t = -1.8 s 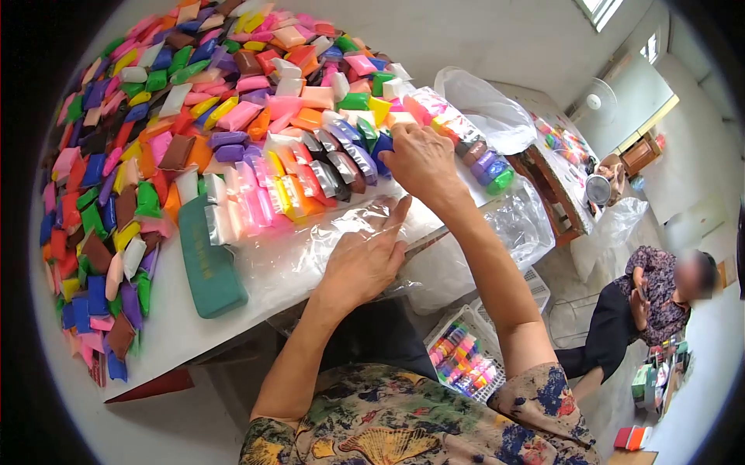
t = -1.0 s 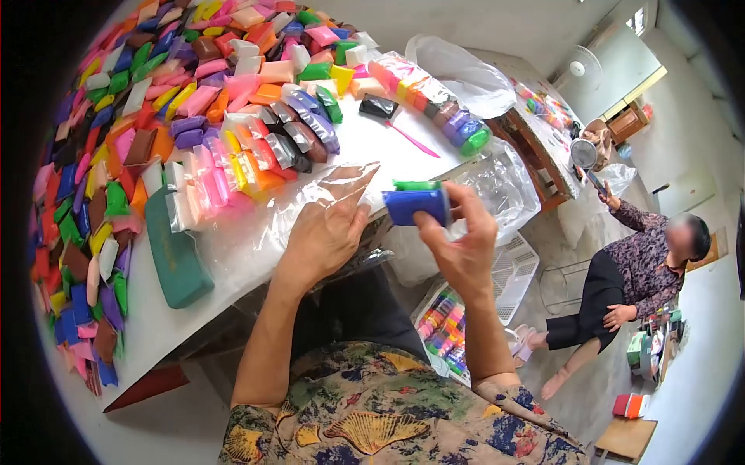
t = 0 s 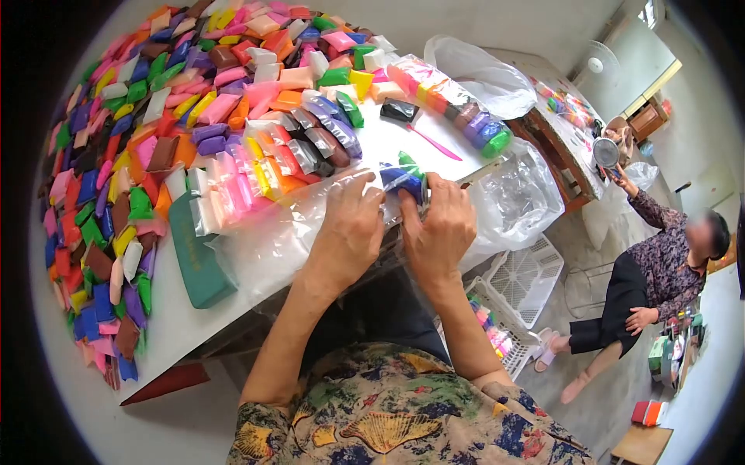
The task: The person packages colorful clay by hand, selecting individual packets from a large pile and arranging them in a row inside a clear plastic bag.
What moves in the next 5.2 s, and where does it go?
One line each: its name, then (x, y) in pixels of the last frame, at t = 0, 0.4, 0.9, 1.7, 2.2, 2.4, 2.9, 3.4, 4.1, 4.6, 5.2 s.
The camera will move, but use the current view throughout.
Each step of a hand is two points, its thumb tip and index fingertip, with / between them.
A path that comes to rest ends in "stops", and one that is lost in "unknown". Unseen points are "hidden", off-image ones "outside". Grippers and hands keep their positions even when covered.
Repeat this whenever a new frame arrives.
clear plastic bag: (297, 227) (303, 217) (307, 218) (308, 220) (313, 215) (317, 211) (313, 216) (319, 217) (323, 218) (318, 222) (327, 221)
blue and green clay packets: (403, 178) (407, 168) (407, 168) (409, 165) (421, 164) stops
left hand: (373, 214)/(380, 187) (376, 224)/(385, 201) (384, 199)/(382, 170) (395, 212)/(386, 171) (393, 212)/(388, 172) (395, 213)/(388, 171) (394, 209)/(387, 169) (395, 212)/(385, 170) (396, 212)/(390, 171) (393, 210)/(386, 170) (394, 216)/(391, 180)
right hand: (404, 195)/(428, 174) (403, 185)/(431, 168) (404, 187)/(430, 170) (412, 192)/(430, 178) (421, 187)/(438, 179) (420, 188)/(434, 179) (418, 186)/(432, 181) stops

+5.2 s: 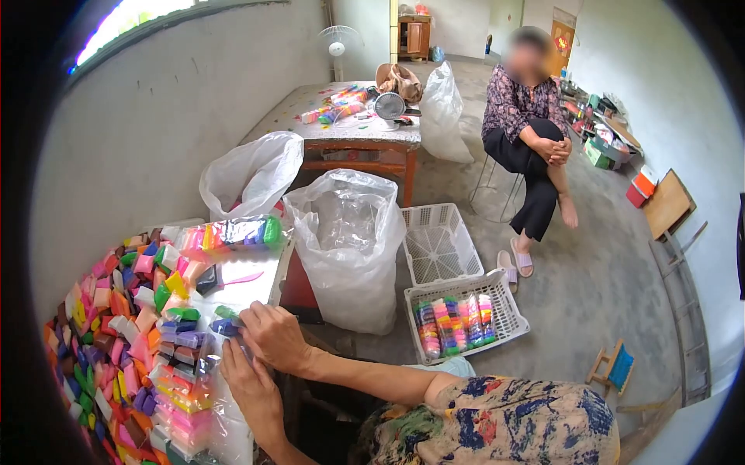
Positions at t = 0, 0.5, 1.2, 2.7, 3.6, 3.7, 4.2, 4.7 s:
clear plastic bag: (225, 399) (222, 395) (223, 403) (229, 411) (230, 414) (228, 413) (224, 414) (221, 413)
blue and green clay packets: (225, 322) (224, 321) (223, 321) (194, 372) stops
brown and purple clay packets: (186, 346) (186, 346) (186, 346) (177, 352) (172, 332) (188, 343) (222, 361) (215, 366)
left hand: (252, 359)/(231, 340) (242, 353)/(227, 335) (245, 352)/(222, 333) (253, 357)/(223, 341) (245, 362)/(217, 339) (243, 363)/(215, 338) (233, 364)/(205, 343) (234, 371)/(213, 362)
right hand: (243, 331)/(246, 320) (244, 329)/(247, 318) (241, 334)/(243, 320) (189, 352)/(194, 331) (180, 326)/(182, 302) (203, 333)/(198, 304) (241, 354)/(234, 327) (241, 360)/(230, 331)

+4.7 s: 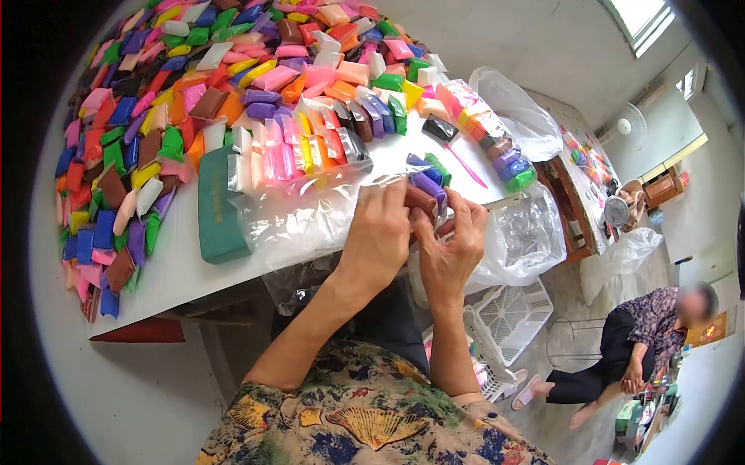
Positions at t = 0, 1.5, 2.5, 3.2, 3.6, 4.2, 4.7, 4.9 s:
brown and purple clay packets: (424, 193) (418, 172) stops
red and black clay packets: (343, 145) (343, 145) (351, 135) (424, 216) (424, 210) (422, 210) (395, 198) (391, 193)
left hand: (401, 208)/(399, 180) (401, 209)/(399, 187) (403, 210)/(400, 183) (394, 214)/(409, 199) (386, 217)/(400, 195) (378, 221)/(384, 187) (376, 209)/(366, 178) (375, 212)/(368, 187)
right hand: (418, 212)/(447, 188) (461, 200)/(473, 187) (353, 146)/(370, 145) (436, 216)/(442, 202) (435, 214)/(438, 204) (425, 219)/(448, 202) (399, 209)/(424, 188) (392, 203)/(418, 183)

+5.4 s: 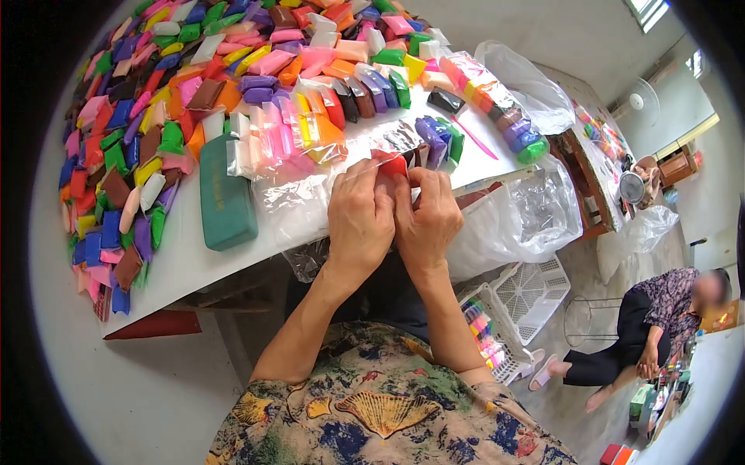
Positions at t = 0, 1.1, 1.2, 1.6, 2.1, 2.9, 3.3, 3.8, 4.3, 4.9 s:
clear plastic bag: (340, 172) (329, 184) (326, 184) (323, 186) (323, 182) (340, 173) (345, 167) (356, 159) (354, 175) (360, 164)
yellow and orange clay packets: (321, 137) (321, 137) (321, 137) (321, 134) (321, 130) (404, 195) (403, 186) (389, 185) (374, 175) (363, 161)
left hand: (379, 187)/(378, 160) (384, 195)/(386, 178) (385, 194)/(388, 177) (386, 193)/(386, 180) (388, 191)/(385, 165) (379, 195)/(387, 169) (366, 185)/(379, 162) (364, 196)/(352, 165) (350, 188)/(351, 174) (347, 189)/(347, 170)
right hand: (400, 180)/(410, 177) (286, 131)/(343, 124) (290, 138)/(343, 128) (315, 137)/(333, 128) (319, 144)/(343, 127) (405, 200)/(405, 190) (400, 194)/(414, 173) (386, 201)/(416, 170) (376, 200)/(396, 182) (375, 190)/(391, 179)

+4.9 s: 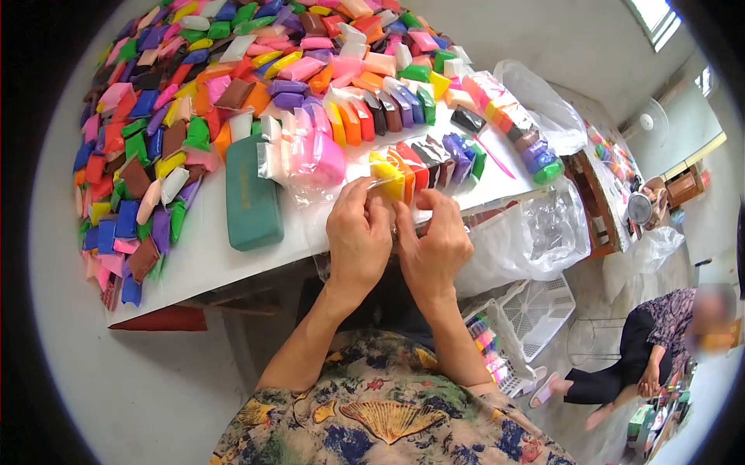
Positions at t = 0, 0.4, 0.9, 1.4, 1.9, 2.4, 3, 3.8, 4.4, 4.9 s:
clear plastic bag: (390, 177) (386, 178) (365, 196) (360, 198) (362, 192) (362, 194) (364, 199) (395, 183) (397, 180) (403, 178)
two pink clay packets: (320, 158) (320, 158) (320, 158) (320, 158) (324, 167) (317, 154) (317, 142) (411, 204) (387, 196) (384, 188)
left hand: (375, 200)/(376, 182) (384, 204)/(383, 179) (412, 216)/(409, 191) (413, 224)/(415, 196) (411, 218)/(399, 188) (413, 224)/(415, 196) (410, 219)/(411, 195) (372, 203)/(387, 174) (367, 205)/(354, 167) (370, 205)/(363, 194)
right hand: (403, 202)/(419, 194) (408, 184)/(420, 178) (273, 162)/(339, 153) (278, 161)/(335, 148) (297, 164)/(342, 145) (311, 158)/(337, 148) (313, 150)/(341, 139) (412, 217)/(421, 195) (391, 216)/(410, 191) (391, 210)/(412, 196)

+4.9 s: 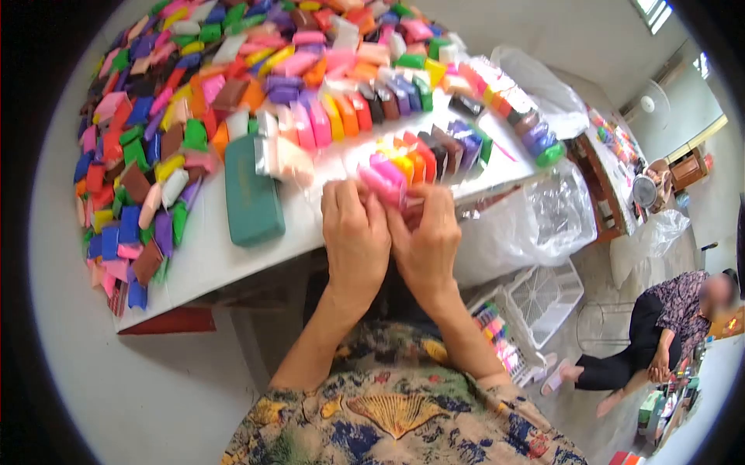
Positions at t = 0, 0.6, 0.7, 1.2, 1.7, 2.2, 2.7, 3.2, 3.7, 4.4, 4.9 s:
two pink clay packets: (383, 177) (377, 170) (376, 167) stops
white and peach clay packets: (283, 158) (283, 158) (283, 158) (283, 158) (281, 155) (285, 135) (291, 105) (403, 195) (376, 188) (361, 187) (357, 185)
left hand: (369, 194)/(362, 184) (366, 192)/(355, 166) (369, 192)/(357, 165) (386, 202)/(370, 169) (396, 206)/(380, 184) (399, 212)/(375, 180) (379, 204)/(372, 171) (360, 208)/(350, 154) (357, 220)/(331, 170) (361, 222)/(325, 185) (351, 219)/(336, 183)
right hand: (391, 198)/(411, 182) (386, 200)/(399, 186) (387, 202)/(398, 186) (306, 150)/(339, 130) (265, 156)/(286, 141) (283, 158)/(290, 150) (286, 123)/(313, 101) (400, 206)/(408, 181) (377, 204)/(399, 172) (363, 207)/(387, 188) (361, 202)/(386, 183)

